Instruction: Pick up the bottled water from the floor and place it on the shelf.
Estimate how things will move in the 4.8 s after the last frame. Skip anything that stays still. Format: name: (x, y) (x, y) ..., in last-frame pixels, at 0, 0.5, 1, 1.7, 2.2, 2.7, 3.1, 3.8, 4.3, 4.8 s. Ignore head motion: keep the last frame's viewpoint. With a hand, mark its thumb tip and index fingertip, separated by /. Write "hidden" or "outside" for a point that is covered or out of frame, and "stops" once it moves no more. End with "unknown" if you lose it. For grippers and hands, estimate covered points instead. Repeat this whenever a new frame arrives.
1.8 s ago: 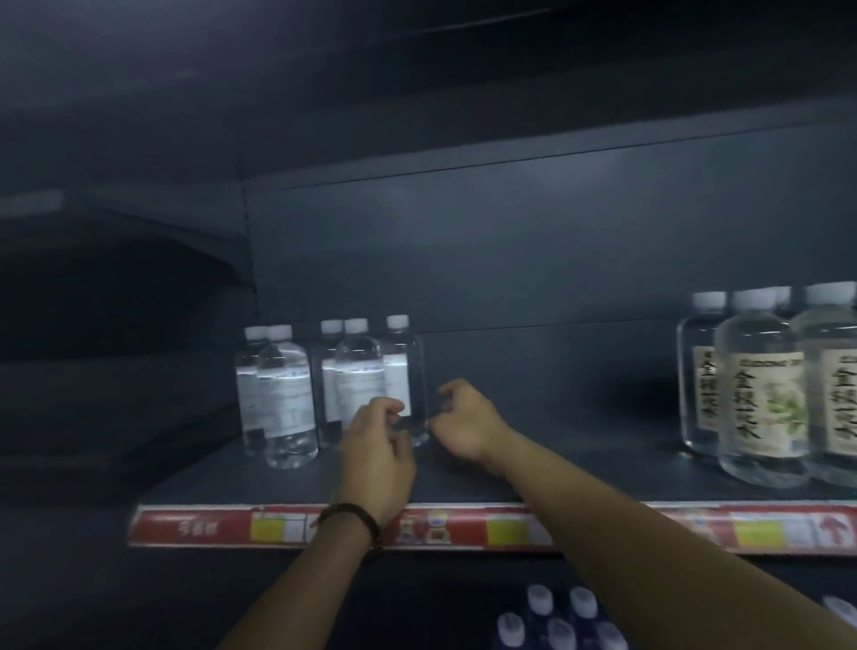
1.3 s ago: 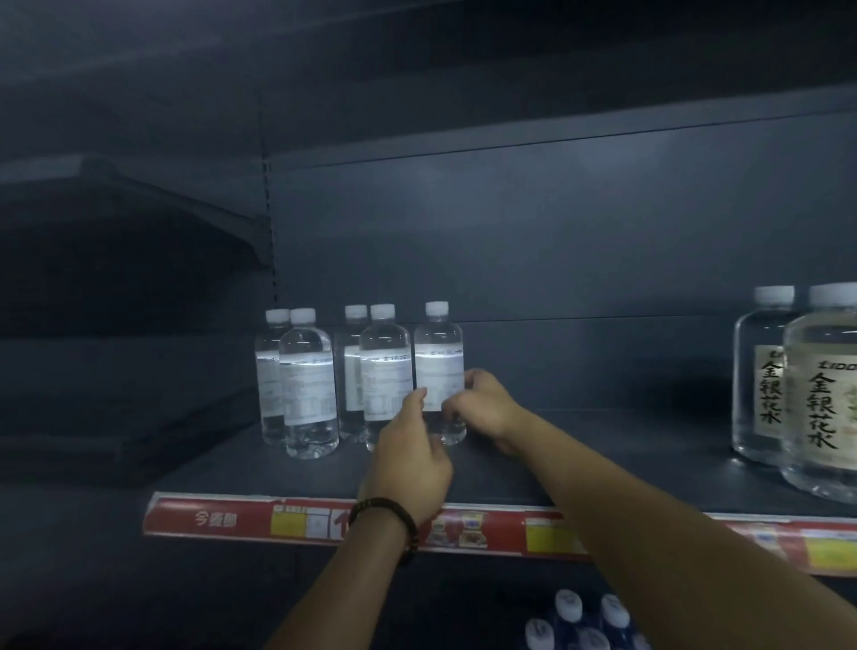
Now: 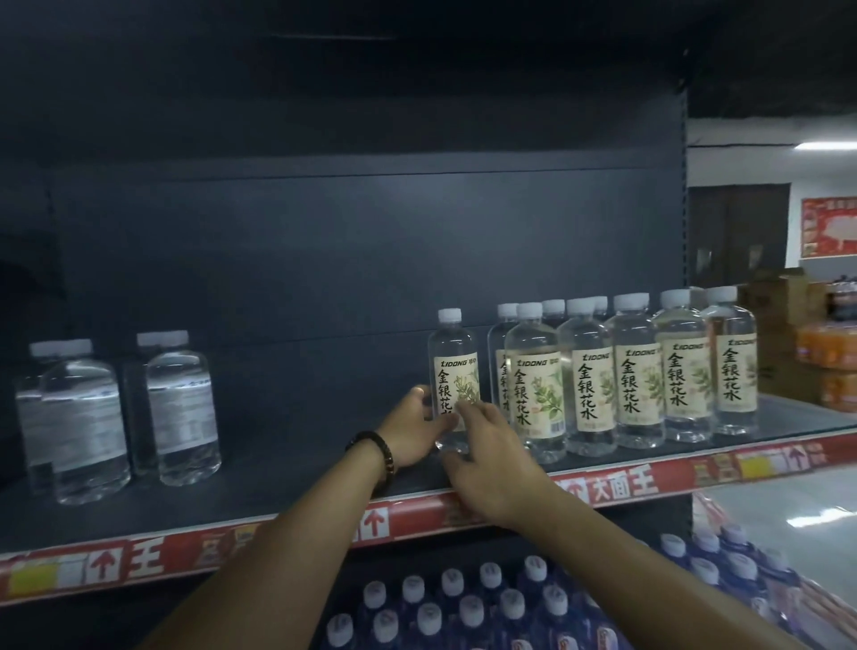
clear water bottle with white cap: (181, 411) (181, 411) (181, 411) (180, 402) (215, 409) (346, 400) (444, 395) (483, 389) stops
left hand: (460, 416)/(448, 397) (475, 415)/(465, 394) (362, 413)/(369, 396) (182, 460)/(146, 416) (214, 445)/(213, 415) (331, 438)/(341, 408) (442, 442)/(431, 408) (488, 426)/(481, 400) (384, 430)/(386, 402) (76, 482)/(50, 443)
right hand: (446, 451)/(457, 402) (463, 451)/(471, 409) (401, 434)/(406, 404) (200, 452)/(184, 431) (232, 450)/(239, 421) (344, 499)/(350, 413) (447, 500)/(451, 410) (492, 502)/(495, 410) (419, 472)/(414, 430) (127, 491)/(126, 458)

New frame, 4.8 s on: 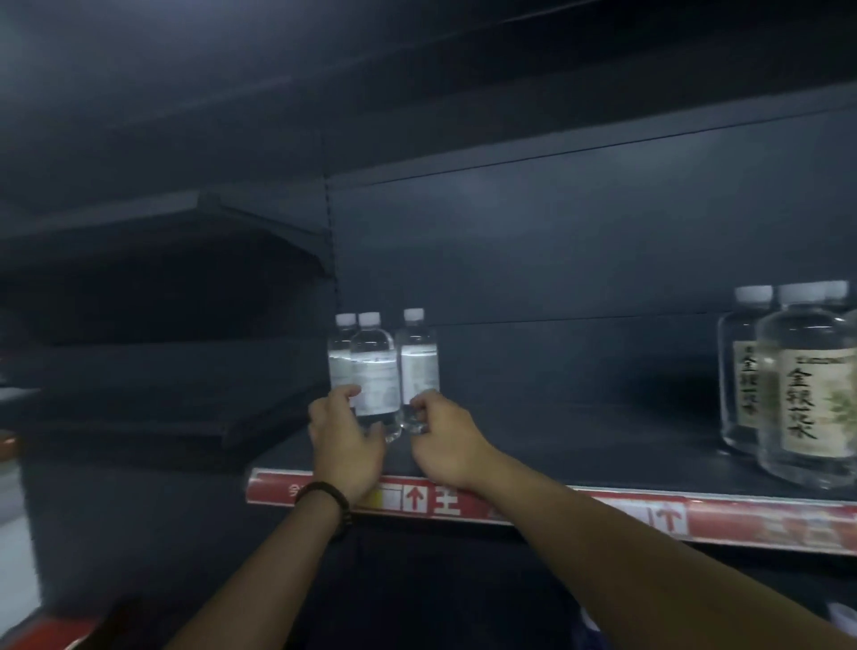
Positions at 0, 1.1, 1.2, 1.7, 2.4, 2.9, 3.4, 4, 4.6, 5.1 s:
clear water bottle with white cap: (375, 379) (466, 387) (498, 384) (644, 376) (686, 374) stops
clear water bottle with white cap: (418, 371) (418, 371) (418, 371) (418, 371) (418, 371) (418, 371) (417, 368) (441, 374) (590, 386) (733, 389)
left hand: (379, 427)/(360, 394) (445, 397)/(460, 387) (480, 395)/(487, 371) (642, 408)/(636, 358) (686, 402)/(675, 362) (560, 405)/(565, 387) (435, 413)/(411, 382) (435, 406)/(430, 382) (581, 420)/(564, 387) (723, 435)/(699, 397)
right hand: (421, 441)/(412, 414) (508, 449)/(481, 379) (545, 455)/(509, 393) (688, 468)/(661, 400) (699, 474)/(693, 401) (628, 436)/(619, 403) (434, 406)/(445, 380) (462, 407)/(462, 394) (614, 480)/(600, 399) (756, 508)/(739, 409)

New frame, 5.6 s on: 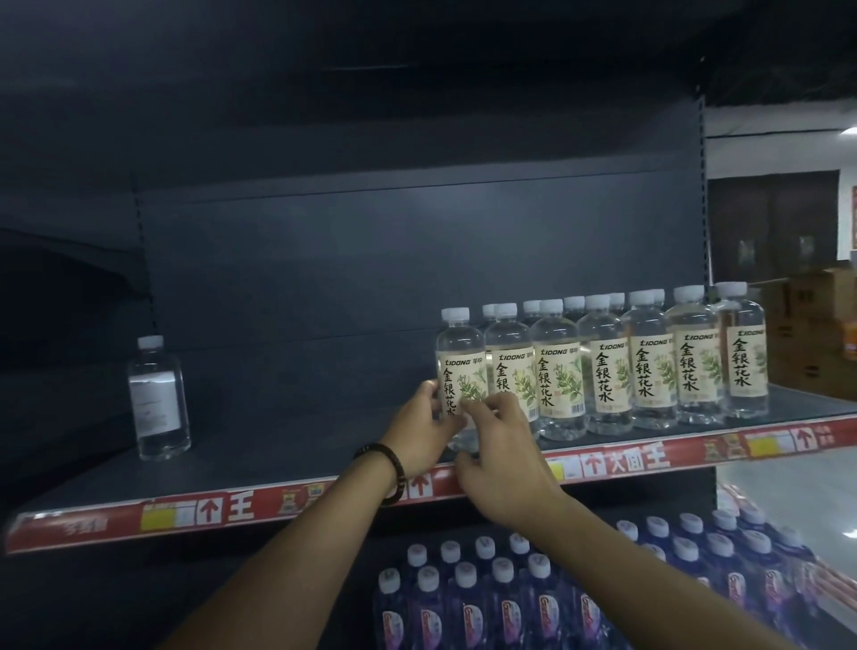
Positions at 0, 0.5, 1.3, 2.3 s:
clear water bottle with white cap: (158, 399) (158, 399) (157, 402) (379, 388)
left hand: (465, 411)/(453, 386) (227, 447)/(222, 420) (168, 441)/(140, 414) (379, 422)/(380, 398)
right hand: (467, 452)/(462, 403) (283, 456)/(279, 434) (175, 442)/(179, 418) (373, 471)/(380, 399)

